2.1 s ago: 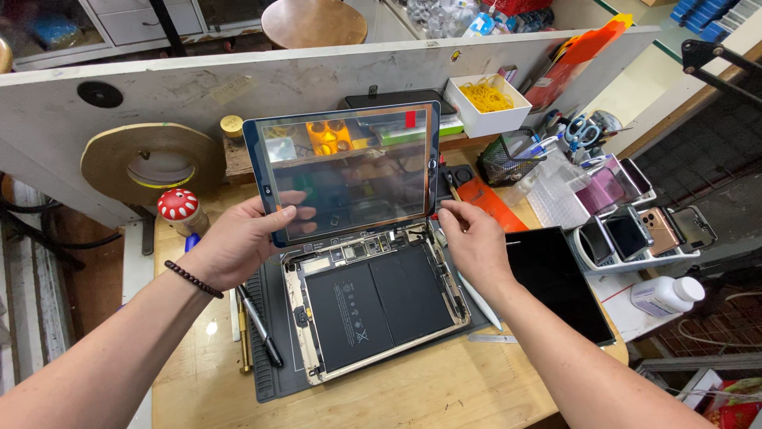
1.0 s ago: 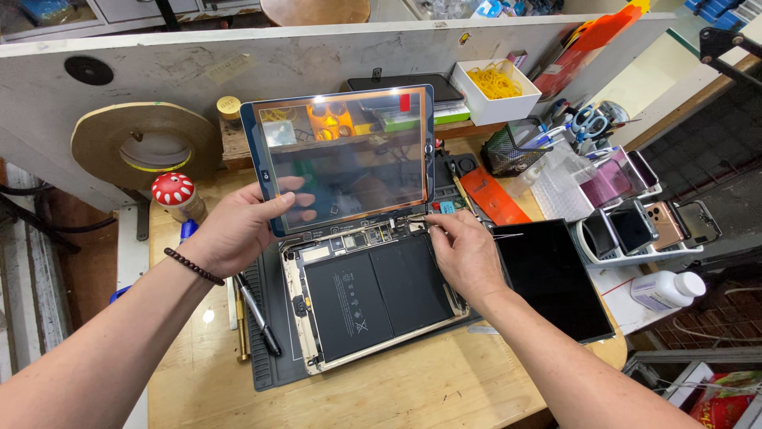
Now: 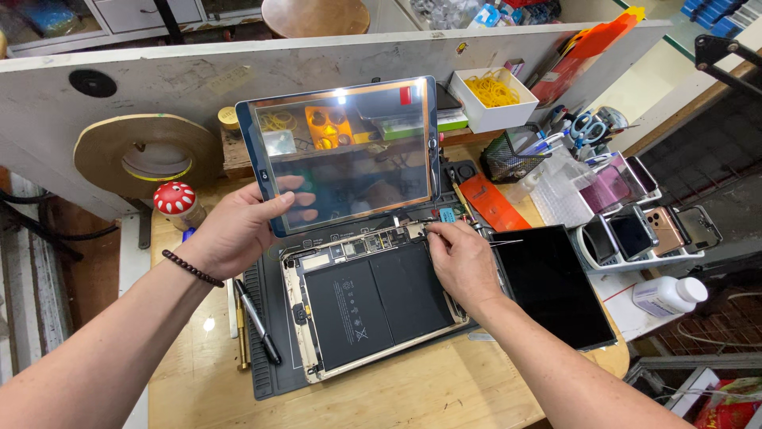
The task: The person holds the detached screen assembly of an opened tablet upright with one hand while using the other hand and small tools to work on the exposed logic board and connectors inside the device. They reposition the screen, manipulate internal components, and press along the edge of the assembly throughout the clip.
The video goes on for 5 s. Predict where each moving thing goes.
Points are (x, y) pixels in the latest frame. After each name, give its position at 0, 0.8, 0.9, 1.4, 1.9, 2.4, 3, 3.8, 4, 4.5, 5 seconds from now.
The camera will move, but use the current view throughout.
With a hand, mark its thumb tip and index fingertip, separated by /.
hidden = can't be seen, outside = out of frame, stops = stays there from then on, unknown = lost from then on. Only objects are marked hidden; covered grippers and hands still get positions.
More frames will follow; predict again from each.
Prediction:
tablet front glass panel: (341, 156) (351, 176) (350, 176) (353, 174) (350, 176) stops
left hand: (287, 196)/(302, 184) (297, 206)/(311, 196) (296, 206)/(310, 196) (299, 205)/(313, 196) (297, 208)/(310, 197) (297, 206)/(311, 197) (296, 208)/(310, 197) stops
right hand: (433, 235)/(431, 227) (424, 252)/(406, 237) (425, 253)/(404, 237) (423, 254)/(402, 235) (424, 251)/(405, 233) (426, 257)/(406, 231) (426, 260)/(400, 237) (425, 261)/(400, 238) (426, 260)/(401, 238) (425, 261)/(401, 238) (414, 261)/(399, 240)

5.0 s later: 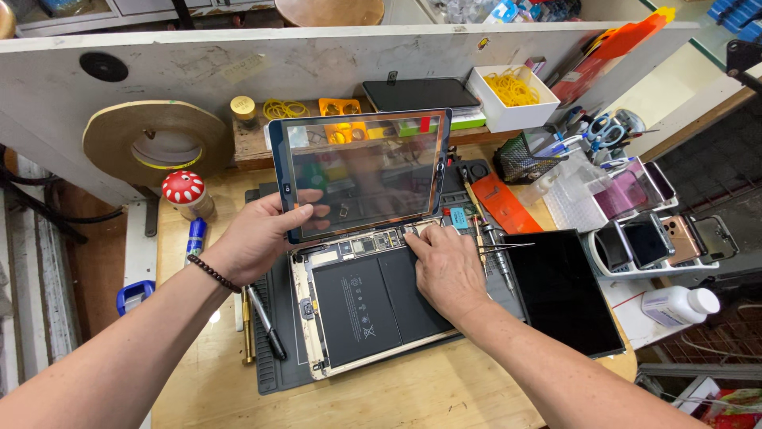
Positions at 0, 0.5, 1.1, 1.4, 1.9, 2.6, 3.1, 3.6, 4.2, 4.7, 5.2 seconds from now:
right hand: (421, 259)/(407, 238) (428, 245)/(423, 222) (438, 243)/(434, 224) (433, 248)/(423, 230) (433, 260)/(415, 236) (432, 262)/(412, 234) (431, 261)/(412, 234) (432, 260)/(412, 232) (431, 263)/(413, 231) (429, 262)/(412, 233) (427, 260)/(418, 233)

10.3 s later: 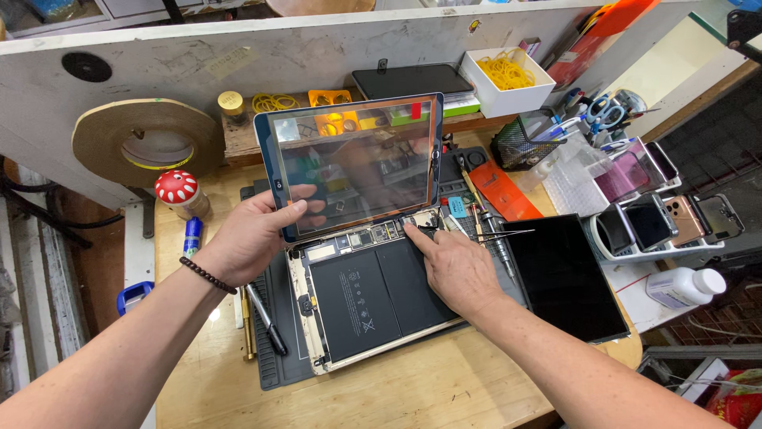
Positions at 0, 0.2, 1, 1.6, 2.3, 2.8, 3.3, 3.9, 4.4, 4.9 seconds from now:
right hand: (430, 254)/(409, 226) (425, 250)/(409, 226) (435, 234)/(426, 211) (437, 235)/(429, 213) (432, 255)/(414, 225) (427, 252)/(412, 226) (421, 247)/(413, 227) (429, 255)/(410, 227) (434, 251)/(412, 225) (437, 251)/(411, 226)

